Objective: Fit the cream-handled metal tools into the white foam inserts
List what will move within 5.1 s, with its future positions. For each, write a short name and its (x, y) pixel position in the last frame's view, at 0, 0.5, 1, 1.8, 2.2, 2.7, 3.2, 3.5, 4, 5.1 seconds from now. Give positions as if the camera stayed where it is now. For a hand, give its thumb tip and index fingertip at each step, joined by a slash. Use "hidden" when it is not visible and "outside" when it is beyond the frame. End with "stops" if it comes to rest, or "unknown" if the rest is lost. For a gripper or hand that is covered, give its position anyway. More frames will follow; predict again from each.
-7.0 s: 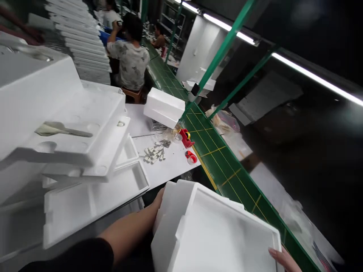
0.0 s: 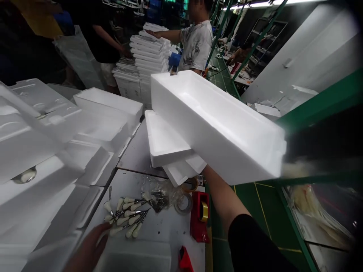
cream-handled metal tool: hidden hidden hidden (114, 219) outside outside outside outside outside hidden
shiny metal fitting: hidden hidden (208, 171) (177, 240) (172, 226) outside outside outside outside hidden
left hand: (106, 235)/(111, 227) (120, 221)/(123, 215) (124, 221)/(125, 217) (112, 232)/(115, 227) outside outside outside outside outside unknown

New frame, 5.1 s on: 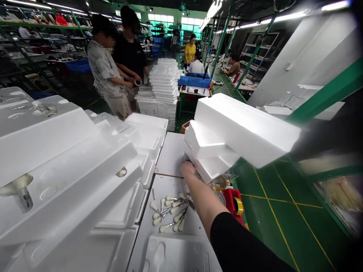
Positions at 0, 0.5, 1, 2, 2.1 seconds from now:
slim metal tube: hidden (185, 221) (173, 245) outside outside
right hand: (182, 164)/(185, 166) (186, 223)/(188, 231) (183, 262)/(181, 246) (196, 224)/(195, 220) unknown

